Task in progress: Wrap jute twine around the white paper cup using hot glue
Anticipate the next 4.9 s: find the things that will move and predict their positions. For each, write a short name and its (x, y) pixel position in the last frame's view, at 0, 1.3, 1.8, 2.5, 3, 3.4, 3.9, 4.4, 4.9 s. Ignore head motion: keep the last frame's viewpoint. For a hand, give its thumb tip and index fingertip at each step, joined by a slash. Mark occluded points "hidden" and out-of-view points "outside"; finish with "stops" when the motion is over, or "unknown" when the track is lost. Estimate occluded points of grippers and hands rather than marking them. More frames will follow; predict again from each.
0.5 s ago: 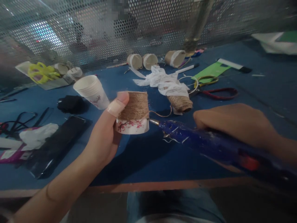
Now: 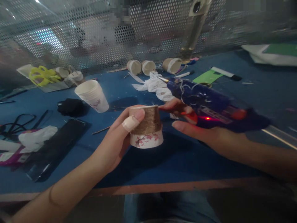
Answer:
twine-wrapped paper cup: (146, 127) (139, 120) (142, 124) (148, 125) (151, 127) (152, 127) (159, 128) (152, 130) (146, 124)
blue hot glue gun: hidden hidden hidden (212, 110) (210, 112) (208, 111) (202, 109) (204, 111) (211, 114)
left hand: (144, 107)/(148, 109) (140, 103)/(138, 105) (139, 105)/(146, 107) (142, 102)/(153, 109) (147, 107)/(157, 110) (144, 106)/(158, 109) (146, 109)/(160, 112) (155, 112)/(154, 114) (142, 107)/(151, 108)

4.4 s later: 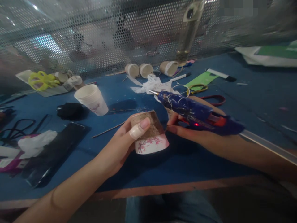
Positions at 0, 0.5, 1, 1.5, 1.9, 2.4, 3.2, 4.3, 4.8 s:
twine-wrapped paper cup: (150, 133) (145, 126) (140, 122) (138, 121) (137, 121) (134, 118) (133, 118) (131, 120) (127, 119)
blue hot glue gun: (200, 113) (206, 116) (203, 115) (195, 111) (250, 86) (238, 100) (223, 116) (219, 153) (218, 147)
jute twine spool: (171, 114) (171, 114) (171, 114) (171, 114) (180, 107) (180, 114) (179, 124) stops
left hand: (153, 115)/(153, 116) (141, 110)/(149, 111) (133, 105)/(142, 106) (128, 102)/(137, 103) (130, 104)/(138, 106) (127, 103)/(136, 103) (126, 102)/(135, 102) (125, 110)/(129, 100) (120, 105)/(126, 98)
right hand: (168, 126)/(174, 124) (170, 127)/(176, 123) (170, 124)/(174, 120) (172, 117)/(176, 115) (185, 105)/(187, 110) unknown

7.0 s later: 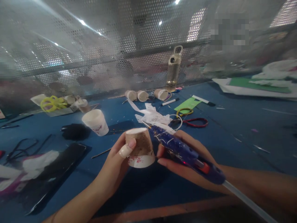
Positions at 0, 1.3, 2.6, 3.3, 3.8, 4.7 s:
twine-wrapped paper cup: (140, 147) (146, 149) (121, 133) (125, 135) (127, 136) (124, 133)
blue hot glue gun: (186, 153) (184, 132) (159, 162) stops
bundle of white ribbon: (155, 118) (155, 118) (155, 118) (155, 120) (152, 115) (161, 82)
left hand: (137, 135)/(143, 133) (137, 141)/(143, 131) (111, 126)/(119, 118) (117, 126)/(126, 120) (121, 127)/(128, 122) (117, 124)/(125, 119)
right hand: (161, 165)/(164, 153) (161, 146)/(164, 149) (167, 167)/(154, 152) (166, 131)/(164, 116) (163, 108)/(168, 113) (177, 47)/(169, 61)

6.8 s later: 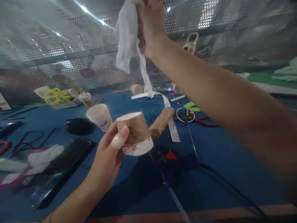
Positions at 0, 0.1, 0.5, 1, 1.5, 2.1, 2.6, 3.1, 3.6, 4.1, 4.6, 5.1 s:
twine-wrapped paper cup: (135, 134) (135, 133) (135, 134) (131, 132) (120, 137) (120, 135) (121, 134) (117, 135) (122, 135) (121, 128) (123, 126) (132, 131)
blue hot glue gun: (171, 165) (171, 165) (171, 165) (171, 165) (171, 165) (171, 165) (171, 165) (171, 165) (171, 165) (175, 159) (235, 117) (204, 132)
jute twine spool: (161, 123) (161, 123) (161, 123) (164, 130) (165, 117) (170, 119) (170, 119) (166, 124) (164, 108) stops
bundle of white ribbon: (125, 69) (121, 64) (124, 111) stops
left hand: (127, 124)/(133, 118) (128, 123)/(133, 117) (126, 123)/(134, 115) (117, 120)/(123, 113) (81, 124)/(107, 110) (93, 118)/(110, 110) (95, 116)/(110, 110) (85, 118)/(108, 102) (97, 113)/(108, 104) (104, 116)/(113, 111) (115, 113)/(128, 112) (132, 123)/(134, 114)

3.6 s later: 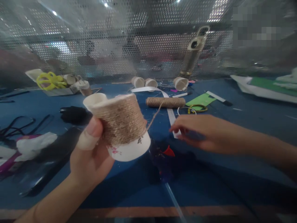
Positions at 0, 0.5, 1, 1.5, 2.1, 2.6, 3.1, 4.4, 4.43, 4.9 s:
twine-wrapped paper cup: (122, 127) (121, 119) (123, 118) (132, 124) (136, 130) (137, 131) (137, 131) (139, 130) stops
blue hot glue gun: (167, 161) (173, 156) (247, 117) (211, 130) (211, 152) (212, 160) (213, 162) (216, 161) (216, 160) (217, 165)
left hand: (95, 98)/(109, 91) (103, 104)/(114, 100) (115, 102)/(129, 103) (133, 115)/(135, 106) (136, 120)/(139, 111) (140, 123)/(140, 115) (140, 125)/(139, 115) (131, 119)/(141, 114) (131, 118)/(140, 114) (137, 121)/(140, 111)
right hand: (177, 138)/(170, 134) (188, 155)/(173, 146) (207, 121)/(221, 141) (180, 133)/(184, 136) (183, 146)/(193, 154) (185, 151)/(198, 159) (186, 151)/(198, 160) (186, 150)/(202, 158) (186, 149)/(203, 157) (188, 152)/(203, 161)

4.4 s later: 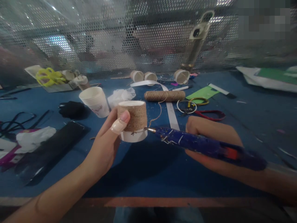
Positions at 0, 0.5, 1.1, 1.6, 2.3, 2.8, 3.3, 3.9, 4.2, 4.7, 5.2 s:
twine-wrapped paper cup: (133, 121) (134, 123) (133, 122) (132, 121) (133, 122) (138, 126) (141, 128) (144, 129) (142, 131) (131, 147) (128, 150)
blue hot glue gun: (211, 147) (212, 153) (212, 102) (180, 111) (198, 113) (195, 110) (192, 110) (192, 113) (190, 121) (192, 101) (190, 92)
left hand: (124, 108)/(135, 105) (131, 111)/(136, 102) (126, 108)/(134, 103) (127, 106)/(136, 102) (137, 111)/(135, 108) (139, 113)/(139, 112) (138, 113)/(143, 112) (137, 115)/(146, 112) (142, 117)/(146, 114) (118, 124)/(150, 113) (112, 133)/(154, 127)
right hand: (182, 140)/(199, 148) (185, 143)/(199, 152) (177, 104)/(166, 113) (154, 122)/(158, 124) (158, 123)/(177, 127) (159, 122)/(178, 125) (158, 124)/(178, 125) (159, 125)/(177, 127) (156, 131)/(170, 131) (164, 108)/(172, 114) (166, 99)/(171, 101)

